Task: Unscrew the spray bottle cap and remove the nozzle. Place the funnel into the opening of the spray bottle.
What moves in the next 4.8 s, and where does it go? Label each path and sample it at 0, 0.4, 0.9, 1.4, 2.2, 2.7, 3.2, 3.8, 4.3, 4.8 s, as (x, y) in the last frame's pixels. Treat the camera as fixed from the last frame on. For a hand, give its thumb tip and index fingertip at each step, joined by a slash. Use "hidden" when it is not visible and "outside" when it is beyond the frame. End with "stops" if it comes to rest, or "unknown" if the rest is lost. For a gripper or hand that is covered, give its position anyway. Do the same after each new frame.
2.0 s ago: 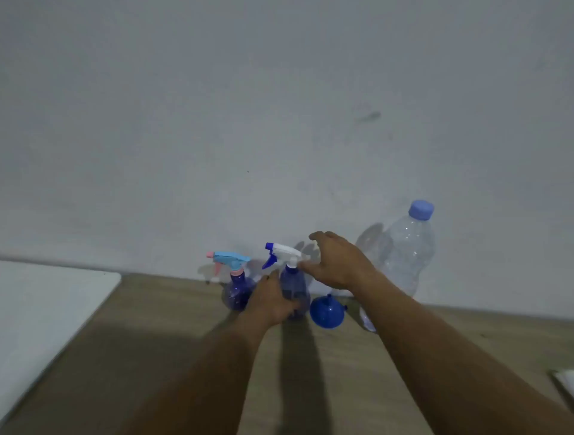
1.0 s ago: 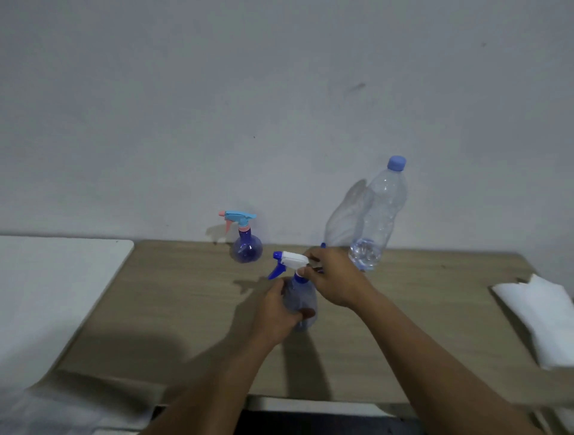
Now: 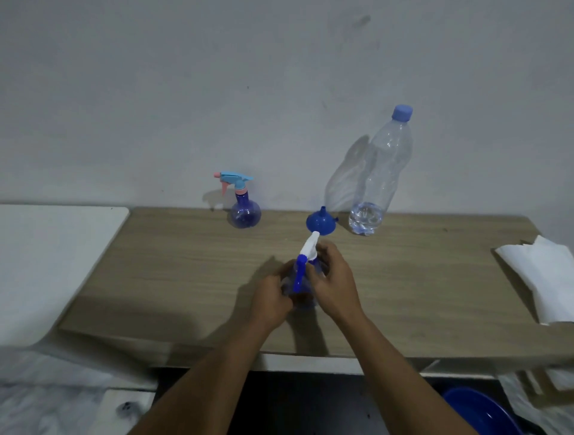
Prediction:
translucent blue tapered spray bottle body: (302, 287) (302, 285) (301, 282) (301, 284) (302, 283) (301, 282) (306, 279) (305, 275) (301, 269) (300, 268)
white and blue trigger nozzle with tube: (308, 251) (308, 251) (310, 249) (310, 250) (310, 249) (306, 236) (332, 155) (349, 260) (346, 271) (354, 268)
left hand: (305, 296)/(301, 271) (301, 295)/(301, 266) (303, 298)/(300, 265) (305, 296)/(299, 264) (304, 294)/(299, 261) (302, 297)/(298, 279) (307, 296)/(305, 266) (309, 296)/(303, 256) (314, 280)/(298, 251) (308, 277)/(293, 249)
right hand: (303, 265)/(308, 251) (303, 266)/(310, 248) (304, 265)/(309, 250) (305, 266)/(308, 248) (321, 268)/(321, 229) (291, 260)/(314, 217) (307, 175)/(344, 132) (348, 273)/(359, 250) (338, 267)/(356, 249) (309, 229)/(327, 210)

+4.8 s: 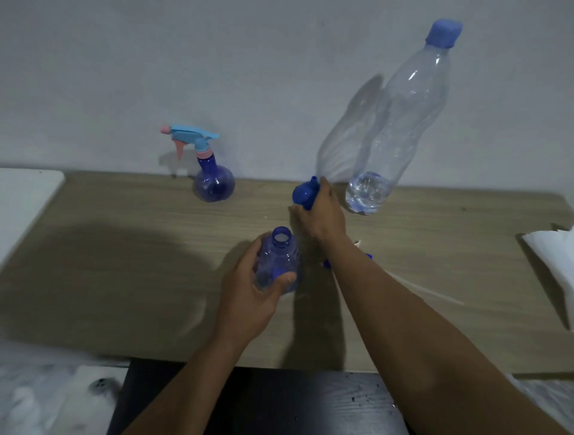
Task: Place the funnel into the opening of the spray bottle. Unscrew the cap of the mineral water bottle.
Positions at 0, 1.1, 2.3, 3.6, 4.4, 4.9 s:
blue plastic funnel: (307, 194) (277, 205) (270, 229) (278, 221) stops
large clear plastic water bottle: (403, 124) (403, 124) (403, 124) (431, 147) (481, 220) (452, 211)
light blue bottle cap: (444, 33) (444, 33) (444, 33) (486, 40) outside outside
left hand: (289, 275)/(269, 236) (294, 276)/(274, 240) (274, 303)/(245, 282) (438, 178)/(391, 143) (468, 235)/(431, 189) (461, 233)/(435, 189)
right hand: (295, 206)/(318, 181) (267, 226)/(304, 173) (288, 234)/(332, 181) (436, 110)/(466, 63) (552, 114)/(560, 109) (545, 107)/(539, 101)

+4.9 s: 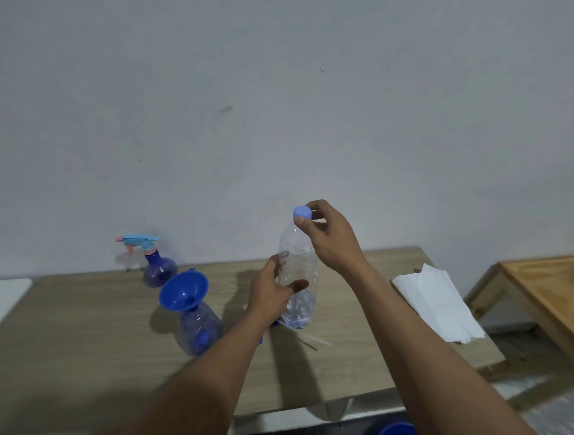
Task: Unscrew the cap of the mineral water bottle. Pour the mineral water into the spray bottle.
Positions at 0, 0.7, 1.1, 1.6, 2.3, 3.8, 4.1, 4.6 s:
large clear plastic water bottle: (298, 270) (299, 269) (298, 268) (298, 267) (301, 267) (286, 267) (259, 263) (228, 276)
light blue bottle cap: (302, 213) (302, 213) (300, 213) (303, 211) (341, 312) (337, 340) stops
left hand: (307, 283)/(290, 258) (306, 284)/(290, 257) (307, 282)/(288, 256) (307, 282)/(288, 256) (306, 283)/(286, 252) (218, 295)/(157, 277) (205, 298)/(167, 280) (197, 305)/(160, 285)
right hand: (297, 216)/(302, 212) (296, 215)/(300, 212) (299, 214)/(296, 211) (299, 212)/(298, 207) (339, 316)/(342, 304) (270, 251)/(287, 204) (239, 254)/(228, 200) (223, 274)/(185, 238)

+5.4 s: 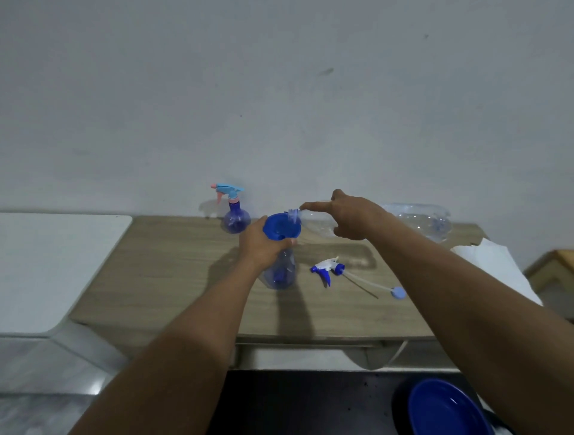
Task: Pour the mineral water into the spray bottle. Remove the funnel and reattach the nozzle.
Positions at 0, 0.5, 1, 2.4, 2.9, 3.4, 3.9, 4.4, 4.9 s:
blue plastic funnel: (282, 227) (282, 227) (282, 227) (281, 227) (280, 227) (277, 225) (284, 224) (321, 262) (308, 304)
large clear plastic water bottle: (377, 222) (379, 214) (381, 208) (314, 207) (311, 204) stops
left hand: (296, 239)/(282, 225) (295, 239)/(281, 226) (295, 240)/(281, 224) (297, 240)/(282, 219) (293, 246)/(277, 223) (287, 262)/(278, 246) (270, 246)/(280, 259) (283, 262)/(278, 242) (282, 264)/(275, 243)
right hand: (339, 222)/(303, 201) (341, 217)/(303, 200) (340, 215)/(304, 197) (308, 200)/(326, 161) (312, 212)/(315, 177) (265, 234)/(286, 211) (272, 238)/(284, 205) (307, 278)/(323, 251) (298, 316)/(316, 289)

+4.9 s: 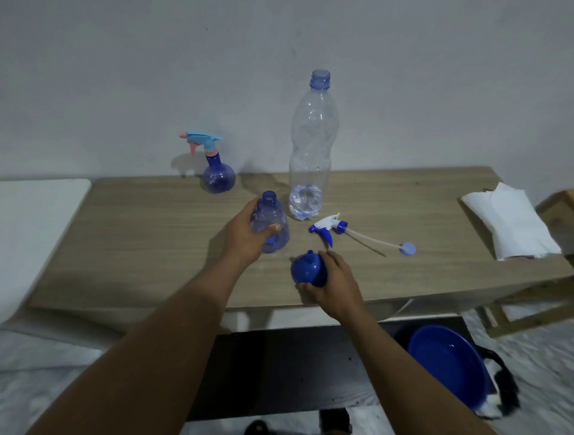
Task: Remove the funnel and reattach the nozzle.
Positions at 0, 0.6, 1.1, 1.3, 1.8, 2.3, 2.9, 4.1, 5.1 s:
white and blue trigger nozzle with tube: (327, 225) (329, 223) (332, 224) (342, 208) (308, 131) (262, 101) (260, 186) (270, 184) (266, 185)
blue plastic funnel: (309, 269) (318, 252) stops
left hand: (277, 228)/(267, 203) (278, 232)/(271, 203) (278, 234)/(269, 203) (278, 233)/(274, 205) (278, 237)/(267, 211) (277, 232)/(266, 208) (268, 238)/(268, 215) (267, 241)/(264, 212) (270, 242)/(260, 210)
right hand: (300, 285)/(318, 252) (342, 225)/(338, 208) (345, 226)/(336, 214) (355, 214)/(350, 198) (317, 149)/(317, 123) (268, 122)/(272, 99) (265, 198)/(266, 186) (256, 204)/(267, 195) (261, 204)/(258, 198)

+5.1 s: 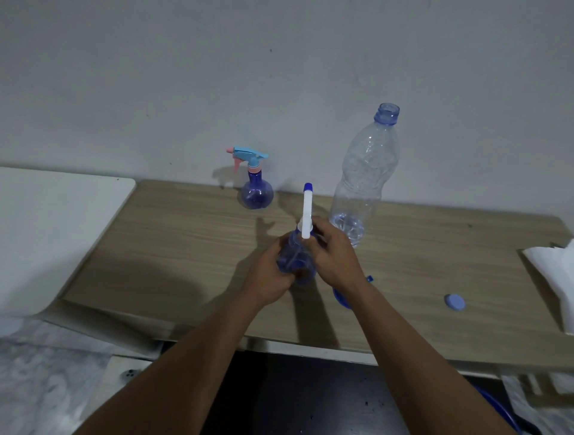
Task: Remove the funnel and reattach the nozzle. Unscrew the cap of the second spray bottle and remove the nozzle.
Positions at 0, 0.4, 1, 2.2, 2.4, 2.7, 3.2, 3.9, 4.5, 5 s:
translucent blue tapered spray bottle body: (297, 257) (300, 258) (295, 259) (330, 332) (338, 336) (324, 318) (230, 240) (203, 187) (202, 180) (202, 180)
white and blue trigger nozzle with tube: (308, 213) (310, 210) (304, 215) (265, 271) (270, 276) (268, 242) (202, 176) (182, 143) (183, 138) (183, 138)
round purple spray bottle with blue and pink nozzle: (255, 182) (255, 182) (255, 182) (255, 182) (255, 182) (255, 182) (255, 182) (255, 182) (250, 179) (273, 202)
left hand: (303, 273)/(297, 236) (309, 272)/(297, 240) (297, 278)/(294, 249) (200, 297)/(168, 276) (201, 312)/(166, 287) (230, 313)/(200, 282) (234, 267)/(214, 232) (196, 191)/(186, 171) (225, 199)/(218, 195) (264, 210)/(262, 204)
right hand: (301, 234)/(298, 226) (302, 232)/(301, 226) (296, 239)/(301, 226) (270, 298)/(251, 277) (274, 305)/(253, 284) (265, 253)/(269, 251) (206, 187)/(202, 193) (190, 144)/(185, 139) (240, 157)/(242, 138) (265, 175)/(270, 170)

